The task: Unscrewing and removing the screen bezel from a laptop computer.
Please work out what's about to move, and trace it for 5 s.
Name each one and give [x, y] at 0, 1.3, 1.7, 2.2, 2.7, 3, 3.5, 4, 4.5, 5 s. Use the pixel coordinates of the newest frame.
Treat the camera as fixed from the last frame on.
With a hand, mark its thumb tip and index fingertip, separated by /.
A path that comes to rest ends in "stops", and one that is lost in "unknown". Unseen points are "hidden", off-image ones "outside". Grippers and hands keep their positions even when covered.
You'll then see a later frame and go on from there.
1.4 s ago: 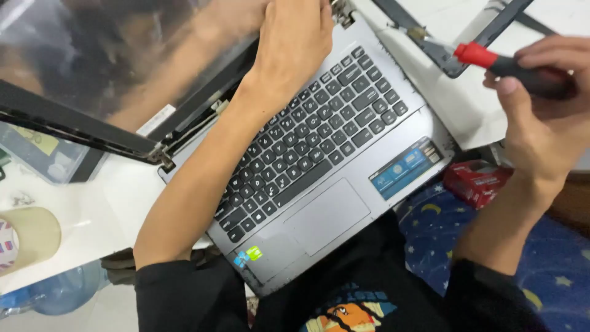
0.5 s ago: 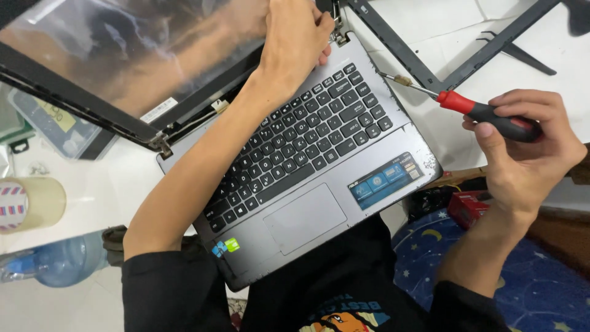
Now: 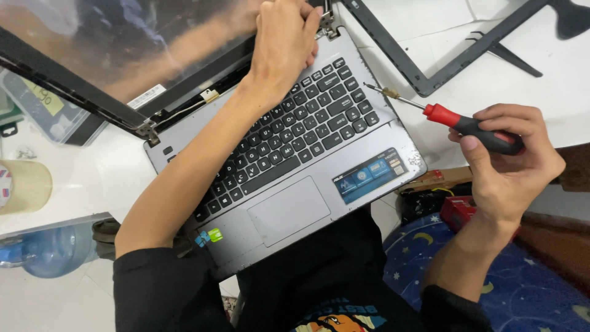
red and black screwdriver: [448, 117] [448, 96] [469, 57] [445, 52] [417, 47] stops
black plastic screen bezel: [425, 87] [425, 87] [425, 87] [434, 74] [489, 42] [526, 40] [474, 25] stops
left hand: [319, 10]/[313, 46] [310, 50]/[315, 57] [293, 63]/[296, 72] [277, 78]/[275, 63] [274, 78]/[275, 61] [270, 79]/[271, 64] [277, 88]/[274, 68] [268, 86]/[266, 57] [263, 78]/[264, 54] [267, 77]/[265, 54]
right hand: [466, 132]/[482, 125] [463, 131]/[478, 129] [485, 100]/[485, 85] [414, 76]/[428, 62] [469, 47]/[490, 29] [509, 42]/[528, 27] [431, 61]/[429, 51] [386, 55]/[387, 51] [422, 53]/[421, 44] [426, 57]/[417, 47]

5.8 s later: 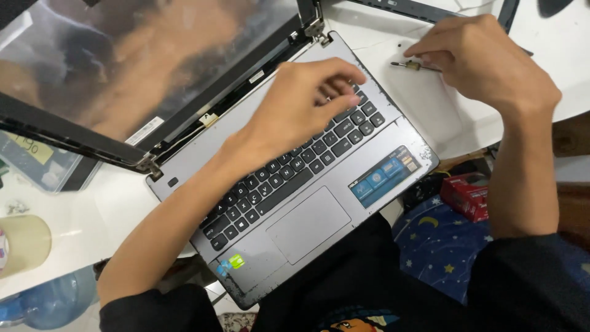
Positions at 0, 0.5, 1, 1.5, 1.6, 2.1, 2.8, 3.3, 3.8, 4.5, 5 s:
red and black screwdriver: [424, 67] [424, 67] [424, 67] [424, 67] [424, 67] [424, 67] [424, 67] [424, 67] [424, 67] [412, 69] [384, 59]
left hand: [359, 103]/[367, 86] [360, 85]/[386, 83] [363, 93]/[389, 90] [372, 84]/[391, 95] [373, 83]/[396, 87] [369, 55]/[374, 55] [369, 51]/[373, 37] [302, 49]/[294, 47] [313, 32]/[302, 39] [312, 25]/[312, 31] [308, 25]/[307, 41]
right hand: [422, 54]/[410, 51] [422, 68]/[409, 58] [427, 80]/[413, 73] [420, 73]/[423, 72] [423, 68]/[420, 62] [398, 43]/[391, 45] [370, 49]/[380, 47] [423, 65]/[424, 66] [486, 76]/[491, 75] [420, 78]/[428, 58] [392, 67]/[395, 51]

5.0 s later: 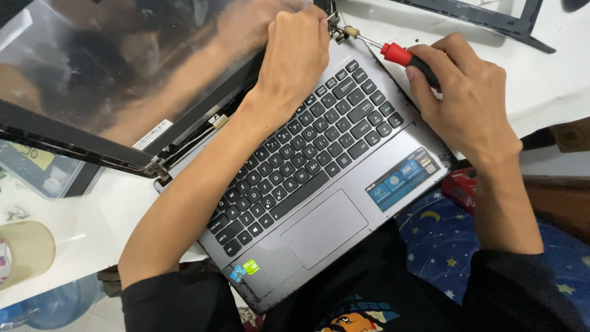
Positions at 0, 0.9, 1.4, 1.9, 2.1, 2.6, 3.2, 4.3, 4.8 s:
red and black screwdriver: [398, 55] [391, 71] [383, 115] [385, 155] [388, 158] [398, 147] [409, 88] [418, 48] [404, 45]
right hand: [411, 65]/[415, 48] [398, 59]/[405, 46] [369, 76]/[410, 41] [407, 58]/[405, 71] [375, 72]/[412, 59] [418, 69]/[410, 67] [428, 32]/[419, 72] [409, 58]/[418, 47] [394, 53]/[414, 36]

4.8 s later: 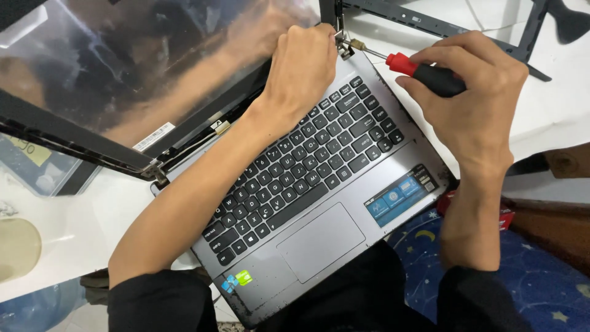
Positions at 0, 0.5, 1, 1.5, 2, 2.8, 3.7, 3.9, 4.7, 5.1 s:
red and black screwdriver: [406, 65] [474, 93] [491, 101] [480, 81] stops
left hand: [328, 38]/[324, 49] [329, 41]/[326, 44] [328, 44]/[329, 41] [329, 48]/[327, 40] [330, 48]/[328, 41] [329, 46]/[330, 45] [328, 44]/[330, 48] [331, 45]/[335, 52] [328, 47]/[340, 51] [326, 51]/[335, 70]
right hand: [394, 74]/[414, 58] [461, 97]/[489, 87] [483, 108]/[503, 100] [374, 42]/[377, 10] [345, 45]/[344, 37] [342, 40]/[341, 22] [344, 34]/[343, 41] [342, 37]/[343, 39] [340, 40]/[340, 43] [343, 34]/[344, 41]

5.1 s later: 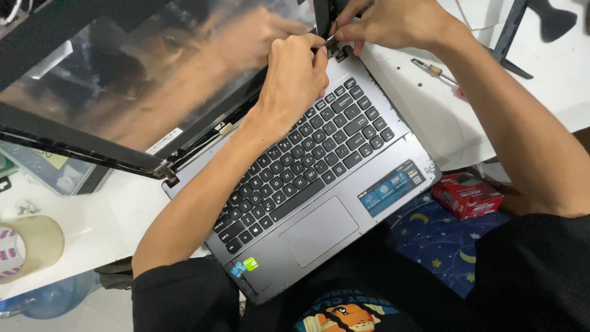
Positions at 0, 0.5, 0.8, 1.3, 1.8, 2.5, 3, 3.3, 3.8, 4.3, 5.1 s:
silver laptop: [283, 152] [283, 152] [272, 144] [262, 144] [249, 147] [257, 150] [268, 145] [279, 151] [273, 168] [276, 159] [280, 146]
left hand: [319, 50]/[329, 67] [279, 166]/[255, 185] [126, 194]/[114, 198] [171, 173]/[145, 160] [175, 175]/[138, 157] [174, 175]/[135, 154] [142, 169]/[144, 167] [146, 169]/[138, 165] [147, 171]/[133, 166] [150, 168]/[142, 161] [164, 168]/[142, 153]
right hand: [335, 32]/[337, 37] [378, 41]/[389, 25] [393, 124]/[403, 99] [345, 37]/[344, 32] [343, 36]/[329, 26] [351, 41]/[342, 14] [375, 123]/[394, 114] [385, 127]/[401, 109] [396, 49]/[397, 56] [360, 23]/[360, 29] [453, 50]/[451, 49]

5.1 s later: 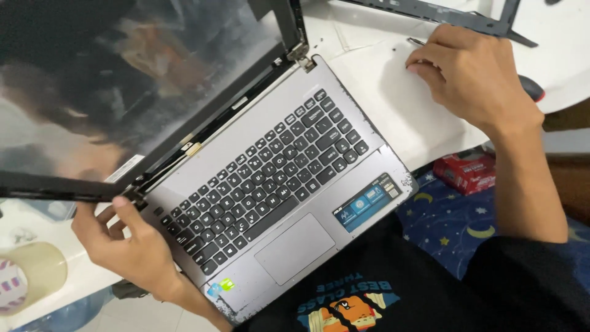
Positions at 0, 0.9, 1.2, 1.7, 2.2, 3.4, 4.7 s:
red and black screwdriver: [525, 87] [484, 67] [450, 97] [391, 102] [451, 105] [394, 123] [355, 112]
left hand: [115, 202]/[89, 188] [287, 83]/[272, 59] [281, 56]/[277, 75] [291, 74]/[301, 67] [378, 68]/[373, 75] [289, 45]/[277, 57] [285, 51]/[279, 51]
right hand: [417, 61]/[415, 61] [494, 77]/[501, 62] [462, 107]/[466, 86] [411, 102]/[406, 89] [461, 111]/[454, 96] [400, 125]/[396, 103] [363, 111]/[359, 91]

